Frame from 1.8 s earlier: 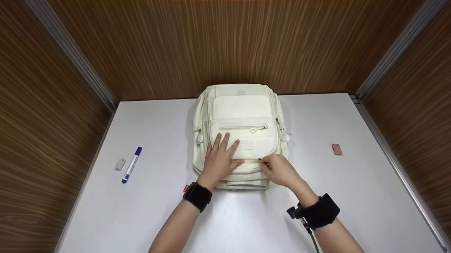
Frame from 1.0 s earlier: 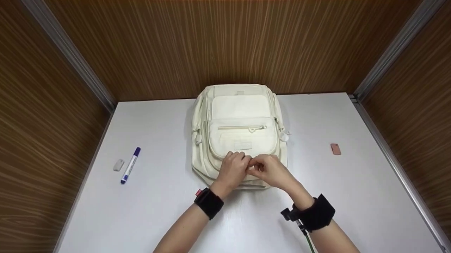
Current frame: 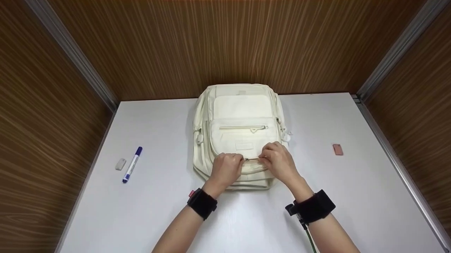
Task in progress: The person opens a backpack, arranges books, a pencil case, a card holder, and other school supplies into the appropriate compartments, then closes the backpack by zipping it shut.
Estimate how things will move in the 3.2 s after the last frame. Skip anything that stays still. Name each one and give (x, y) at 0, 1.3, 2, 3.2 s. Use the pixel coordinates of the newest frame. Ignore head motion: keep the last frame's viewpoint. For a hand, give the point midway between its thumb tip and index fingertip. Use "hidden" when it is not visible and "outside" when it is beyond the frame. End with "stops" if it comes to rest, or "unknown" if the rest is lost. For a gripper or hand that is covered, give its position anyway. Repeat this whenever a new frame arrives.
left hand: (247, 159) (215, 151) (209, 133) (231, 141)
right hand: (263, 157) (261, 152) (261, 151) (264, 145)

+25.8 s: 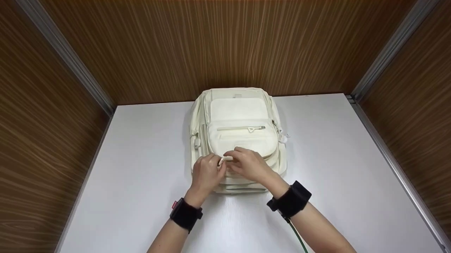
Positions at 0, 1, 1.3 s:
right hand: (231, 158) (232, 162) (241, 163)

